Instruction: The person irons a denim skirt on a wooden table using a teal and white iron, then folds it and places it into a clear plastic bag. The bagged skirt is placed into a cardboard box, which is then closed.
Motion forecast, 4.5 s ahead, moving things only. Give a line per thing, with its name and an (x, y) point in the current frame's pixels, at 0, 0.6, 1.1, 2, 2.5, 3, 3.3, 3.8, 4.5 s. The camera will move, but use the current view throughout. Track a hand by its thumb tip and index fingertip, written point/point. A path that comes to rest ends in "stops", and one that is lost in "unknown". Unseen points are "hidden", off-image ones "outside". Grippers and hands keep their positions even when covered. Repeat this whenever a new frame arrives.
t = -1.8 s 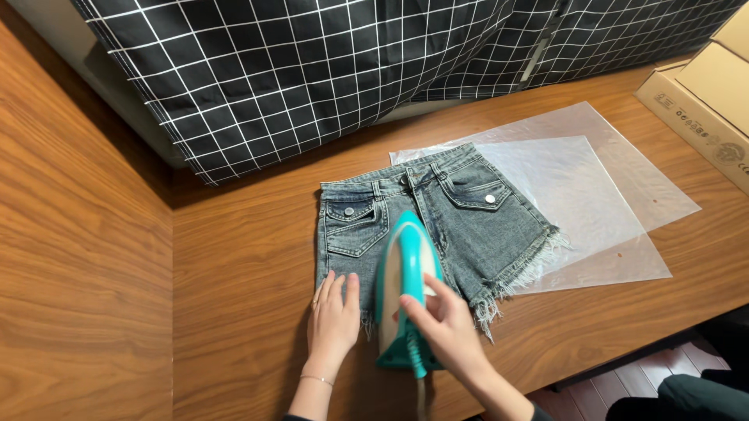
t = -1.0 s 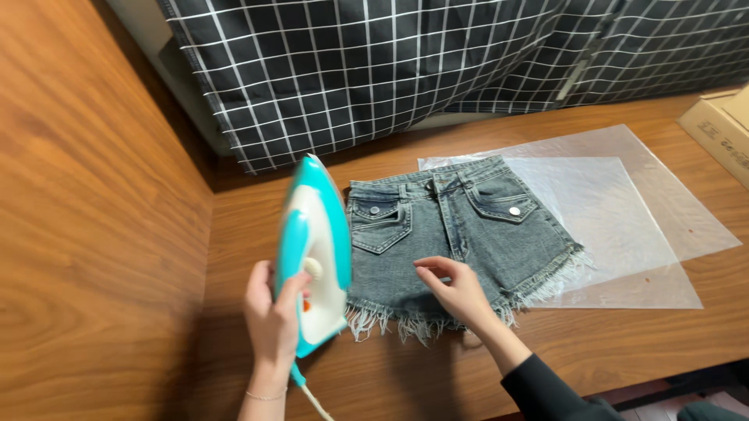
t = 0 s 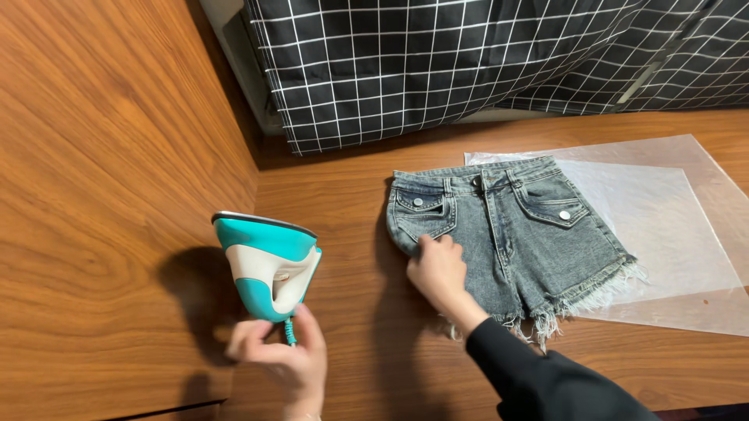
teal and white iron: (269, 264) (269, 264) (269, 264) (264, 281) (297, 247) (567, 247) (619, 267) (641, 233) (656, 238)
frayed denim shorts: (501, 243) (571, 231) (575, 242) (548, 255) stops
left hand: (294, 309)/(264, 325) (440, 237)/(466, 239) (455, 223)/(447, 217) (274, 287)/(250, 294) (311, 251)/(277, 237) (587, 241)/(558, 211) (537, 229)/(517, 207) (524, 244)/(511, 217) (708, 238)/(689, 238)
right hand: (419, 264)/(423, 256) (681, 217)/(682, 206) (740, 248)/(744, 257) (520, 268)/(530, 246) (507, 265)/(506, 254) (570, 287)/(567, 254) (619, 261)/(611, 246) (645, 218)/(644, 227) (721, 257)/(667, 252)

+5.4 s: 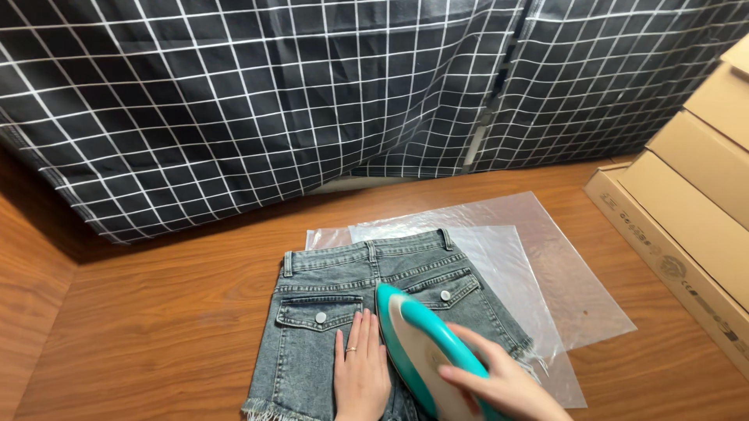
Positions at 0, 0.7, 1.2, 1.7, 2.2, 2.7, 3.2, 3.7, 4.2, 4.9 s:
teal and white iron: (431, 353) (551, 375) (508, 349) (394, 346) (328, 317) (288, 325) (348, 334) (361, 348) (318, 377) (272, 390)
left hand: (382, 350)/(371, 318) (394, 337)/(388, 308) (537, 344)/(530, 340) (410, 324)/(403, 330) (337, 281)/(337, 297) (251, 295)/(274, 302) (291, 324)/(305, 318) (377, 318)/(378, 338) (334, 384)/(332, 409) (243, 365)/(256, 349)
right hand: (437, 372)/(429, 332) (555, 384)/(550, 345) (567, 314)/(522, 319) (497, 321)/(499, 313) (393, 340)/(398, 310) (285, 333)/(293, 313) (340, 334)/(344, 318) (436, 339)/(431, 330) (437, 332)/(434, 336) (244, 415)/(252, 416)

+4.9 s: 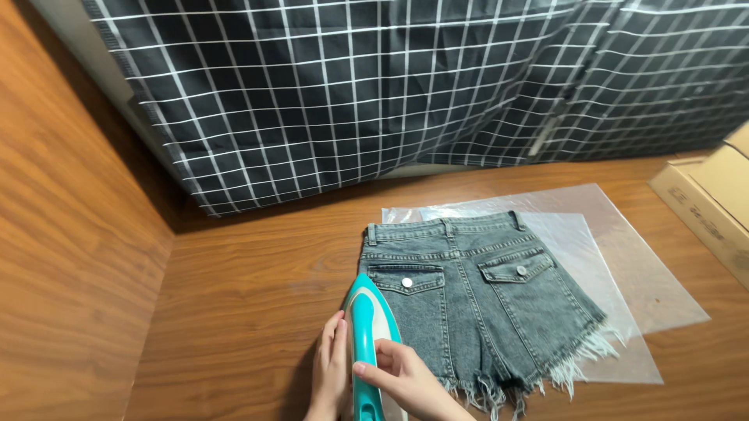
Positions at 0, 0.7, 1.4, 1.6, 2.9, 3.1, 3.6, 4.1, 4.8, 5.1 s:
teal and white iron: (372, 349) (448, 325) (221, 285) (201, 284) (163, 321) stops
frayed denim shorts: (470, 302) (470, 302) (470, 302) (470, 302) (553, 264) (521, 285) (468, 299) (507, 290) (505, 309) (513, 304)
left hand: (335, 327)/(339, 315) (347, 329)/(352, 315) (187, 336)/(194, 320) (172, 342)/(175, 327) (433, 285)/(455, 288) (410, 273)/(405, 266) (385, 306)/(377, 304) (569, 278)/(543, 257) (483, 305)/(476, 269) (477, 316)/(485, 271)
right hand: (355, 367)/(358, 369) (411, 360)/(414, 359) (330, 321)/(345, 295) (346, 327)/(373, 290) (658, 259)/(655, 272) (651, 257)/(632, 245) (580, 308)/(585, 298) (573, 324)/(566, 307) (573, 318)/(576, 304) (544, 283)/(549, 289)

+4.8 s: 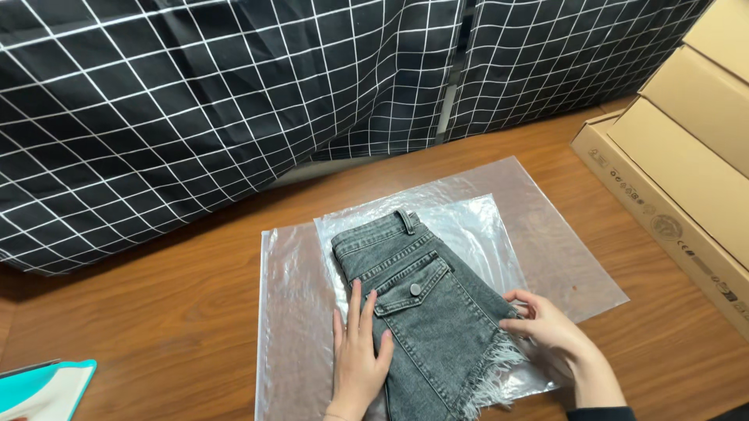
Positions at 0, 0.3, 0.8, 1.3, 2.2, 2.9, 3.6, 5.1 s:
frayed denim shorts: (427, 316) (430, 313) (434, 325) (429, 314) (430, 312) (429, 319) (416, 313) (506, 266)
clear plastic zip bag: (396, 306) (396, 306) (396, 306) (396, 306) (396, 306) (396, 306) (396, 306) (340, 304)
left hand: (383, 332)/(373, 291) (380, 344)/(382, 292) (361, 370)/(383, 343) (394, 402)/(409, 379) (424, 420)/(433, 361) (396, 345)/(368, 357) (366, 298)/(350, 294) (294, 338)/(259, 325)
right hand: (491, 323)/(495, 304) (458, 288)/(470, 288) (470, 290)/(468, 275) (457, 350)/(448, 345) (448, 372)/(467, 361) (477, 366)/(476, 318) (455, 291)/(469, 320) (535, 285)/(528, 273)

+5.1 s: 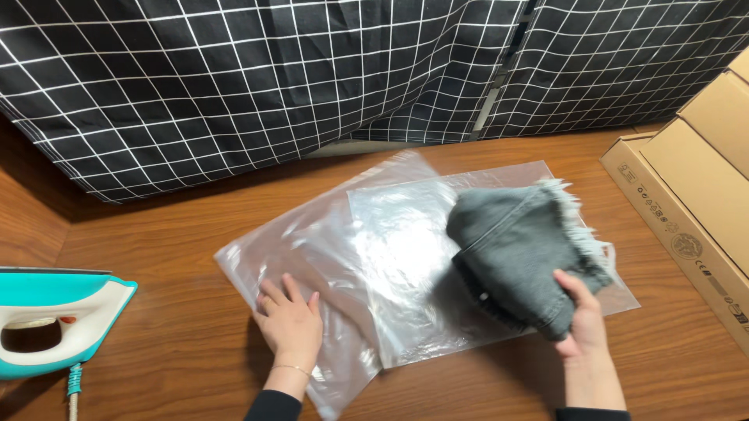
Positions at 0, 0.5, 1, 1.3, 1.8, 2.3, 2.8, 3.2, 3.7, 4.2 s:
frayed denim shorts: (524, 257) (547, 268) (541, 261) stops
clear plastic zip bag: (357, 275) (371, 280) (327, 303) (303, 324) (316, 323) (316, 323) (316, 323) (316, 323) (316, 323) (324, 305)
left hand: (311, 298)/(281, 280) (388, 330)/(393, 288) (364, 326)/(323, 294) (362, 320)/(318, 318) (450, 306)/(444, 265) (550, 243)/(541, 211) (547, 232)/(539, 198) (425, 283)/(418, 248) (394, 234)/(379, 210) (412, 215)/(412, 215)
right hand: (551, 276)/(545, 266) (563, 287)/(561, 277) (563, 278)/(590, 298) (558, 280)/(624, 294) (566, 286)/(622, 263) (566, 305)/(555, 274) (561, 290)/(563, 272) (540, 272)/(559, 260) (425, 268)/(437, 249) (425, 244)/(429, 236)

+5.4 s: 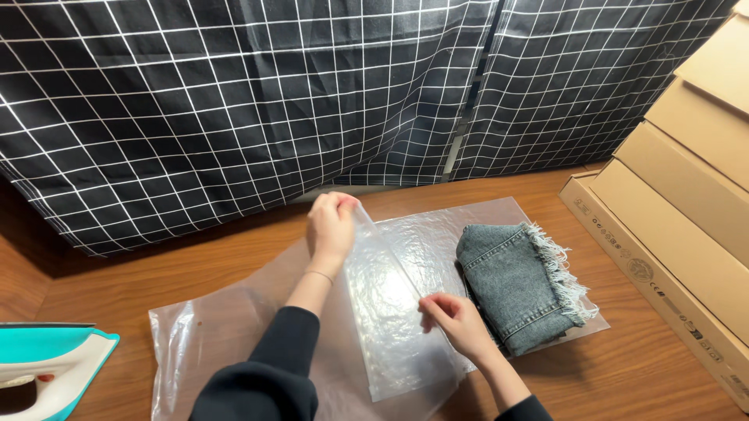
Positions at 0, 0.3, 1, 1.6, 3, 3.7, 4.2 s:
frayed denim shorts: (521, 287) (521, 287) (521, 287) (521, 287) (475, 280) (435, 316) (429, 327)
clear plastic zip bag: (307, 333) (302, 323) (293, 330) (296, 321) (292, 321) (254, 355) (242, 347)
left hand: (344, 204)/(353, 209) (321, 192)/(328, 198) (368, 246)/(333, 227) (420, 327)/(401, 313) (419, 341)/(407, 330) (387, 338)/(377, 326) (370, 285)/(371, 291)
right hand: (419, 303)/(417, 318) (439, 331)/(435, 345) (448, 344)/(451, 355) (433, 374)/(427, 361) (487, 286)/(476, 287) (440, 321)/(433, 324) (434, 337)/(432, 314)

